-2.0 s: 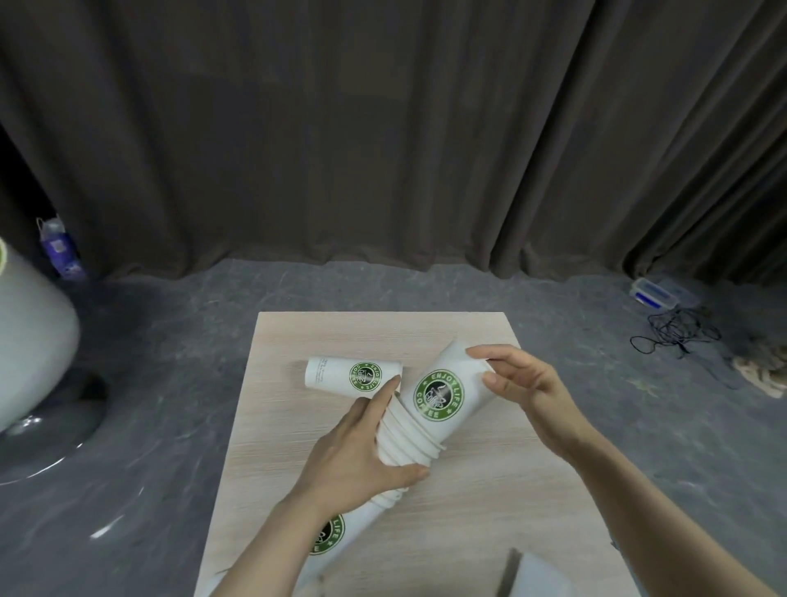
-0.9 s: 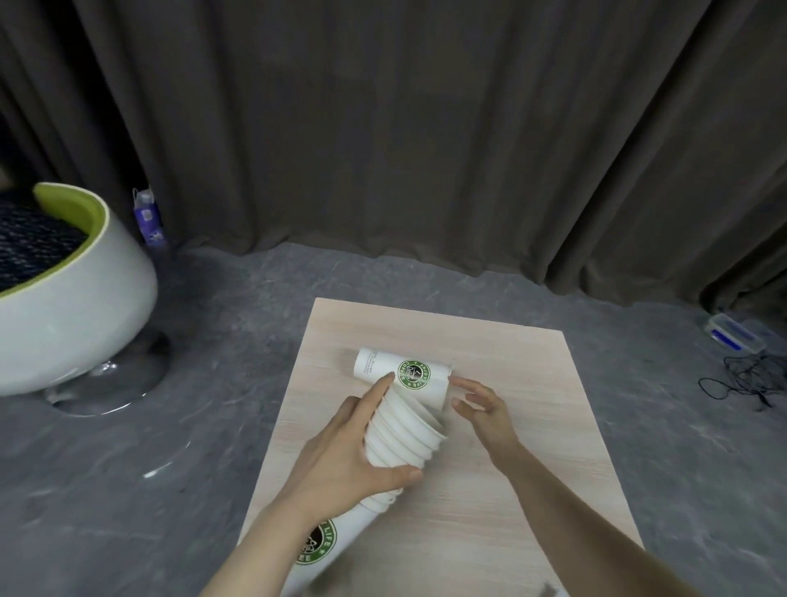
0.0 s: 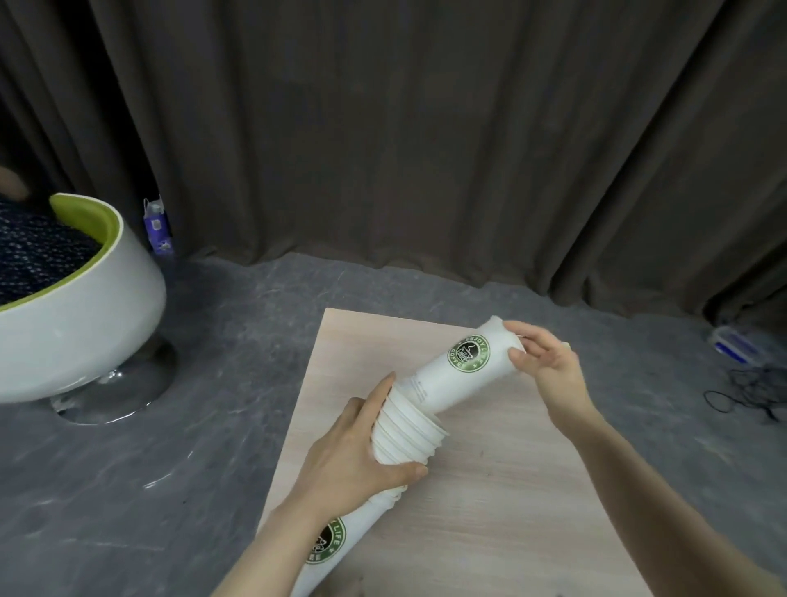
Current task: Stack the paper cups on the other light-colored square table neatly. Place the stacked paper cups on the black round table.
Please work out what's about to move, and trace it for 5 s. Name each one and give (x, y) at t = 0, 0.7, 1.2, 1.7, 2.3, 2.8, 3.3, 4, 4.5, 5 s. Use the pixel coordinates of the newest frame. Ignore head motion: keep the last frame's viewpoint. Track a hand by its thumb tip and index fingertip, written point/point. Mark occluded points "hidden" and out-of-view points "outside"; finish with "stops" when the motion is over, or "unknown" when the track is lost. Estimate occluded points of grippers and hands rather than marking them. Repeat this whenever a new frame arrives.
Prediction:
stack of white paper cups: (364, 492) (388, 477) (400, 463) (437, 407) (389, 357) (127, 411) hidden hidden hidden hidden
white paper cup with green logo: (460, 366) (498, 340) (485, 357) (462, 335) hidden hidden hidden hidden hidden hidden
left hand: (430, 467)/(394, 365) (453, 453)/(419, 351) (472, 441)/(438, 338) (472, 389)/(429, 311) (384, 319)/(378, 265) (76, 357)/(46, 270) unknown
right hand: (508, 353)/(501, 328) (555, 327)/(550, 301) (521, 348)/(512, 319) (472, 375)/(471, 339) (408, 331)/(440, 277) (133, 359)/(171, 257) unknown

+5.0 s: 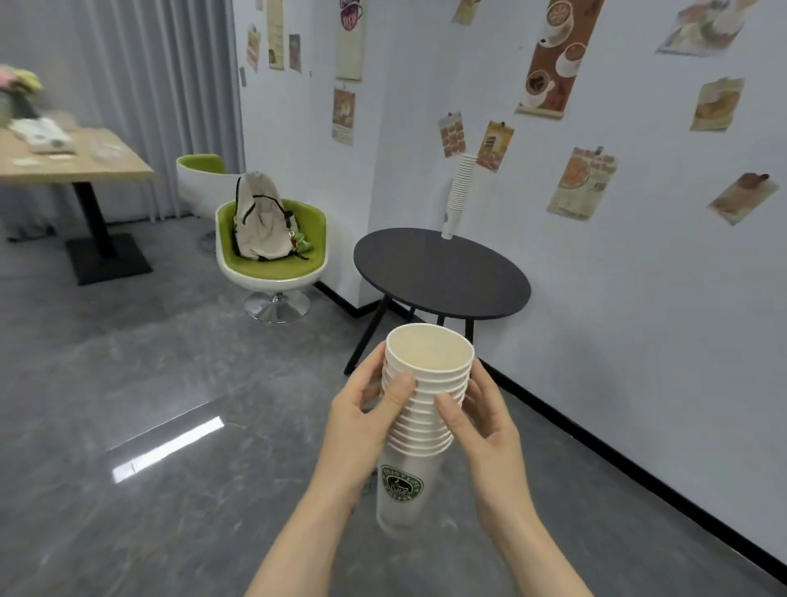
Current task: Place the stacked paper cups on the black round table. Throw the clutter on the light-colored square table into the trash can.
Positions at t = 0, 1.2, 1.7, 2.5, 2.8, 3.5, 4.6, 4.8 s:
stack of white paper cups: (416, 431) (349, 227) (392, 204) (451, 203) (468, 203) (474, 211) stops
left hand: (422, 375)/(401, 337) (347, 192)/(347, 187) (392, 176)/(390, 167) (455, 182)/(455, 178) (471, 185)/(471, 181) (478, 196)/(476, 190) (473, 206)/(477, 207) (482, 204)/(487, 209)
right hand: (435, 402)/(459, 348) (351, 202)/(368, 193) (399, 184)/(412, 179) (456, 184)/(469, 182) (472, 190)/(482, 185) (480, 195)/(488, 194) (480, 214)/(487, 223) (489, 209)/(497, 218)

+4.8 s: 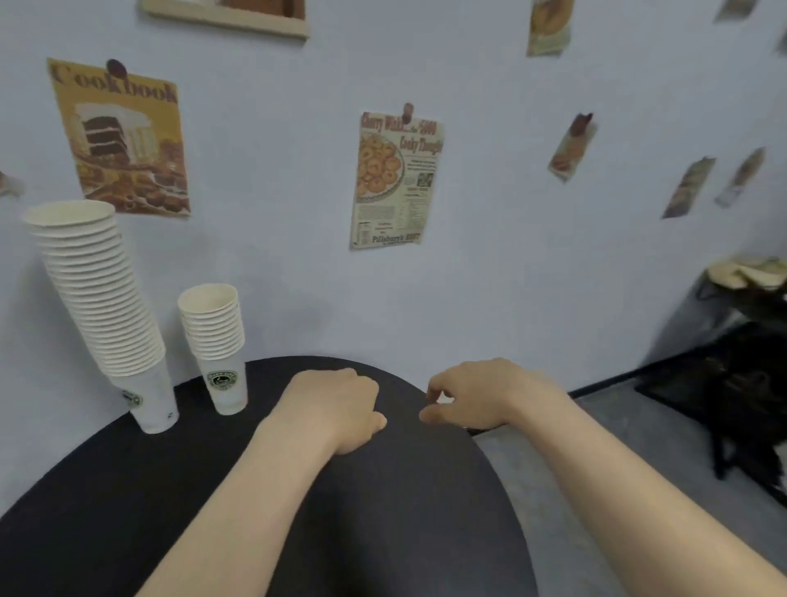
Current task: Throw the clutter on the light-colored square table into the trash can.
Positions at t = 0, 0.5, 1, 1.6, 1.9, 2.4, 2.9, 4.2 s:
left hand: (385, 408)/(371, 390) outside unknown
right hand: (419, 409)/(433, 402) outside unknown

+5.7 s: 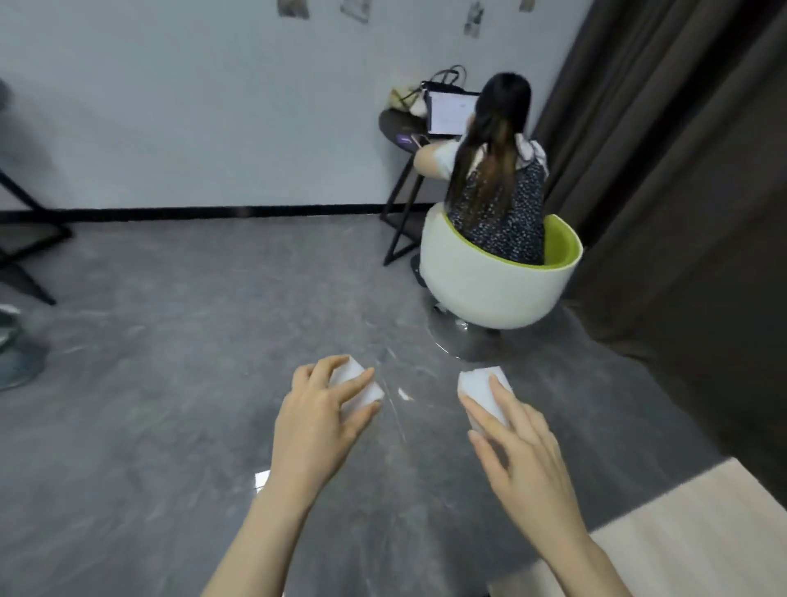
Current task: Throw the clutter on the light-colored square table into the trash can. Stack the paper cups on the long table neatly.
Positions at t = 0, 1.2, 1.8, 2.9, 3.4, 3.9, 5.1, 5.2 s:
white foam square: (484, 391) outside outside outside outside outside hidden hidden
white foam square: (357, 384) outside outside outside outside outside hidden hidden
left hand: (378, 402)/(372, 378) outside outside outside outside outside unknown
right hand: (473, 439)/(461, 395) outside outside outside outside outside unknown

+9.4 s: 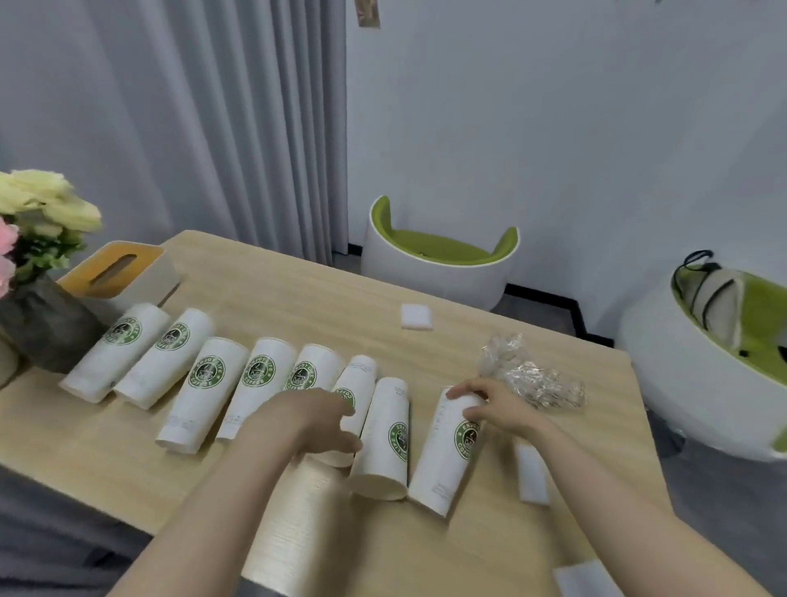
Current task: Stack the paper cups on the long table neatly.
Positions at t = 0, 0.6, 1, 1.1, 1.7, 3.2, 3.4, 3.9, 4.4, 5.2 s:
white paper cup with green logo: (448, 449) (468, 408) (408, 416) (377, 416) (273, 446) (343, 457) (348, 455) (340, 461) (330, 491) (216, 517)
white paper cup with green logo: (384, 439) (384, 439) (384, 439) (384, 439) (388, 443) (448, 338) (431, 352) (404, 376) (363, 418) (246, 434)
left hand: (363, 438)/(357, 400) (477, 425)/(479, 346) (438, 433)/(420, 339) (403, 429)/(382, 340) (311, 448)/(276, 362) (372, 470)/(363, 375) (378, 466)/(363, 371) (373, 478)/(353, 374) (377, 488)/(330, 387) (280, 460)/(201, 372)
right hand: (471, 418)/(451, 400) (507, 384)/(490, 354) (431, 374)/(420, 346) (424, 364)/(419, 334) (411, 472)/(364, 446) (465, 330)/(488, 286) (453, 350)/(472, 306) (413, 382)/(424, 343) (368, 437)/(365, 418) (332, 451)/(318, 407)

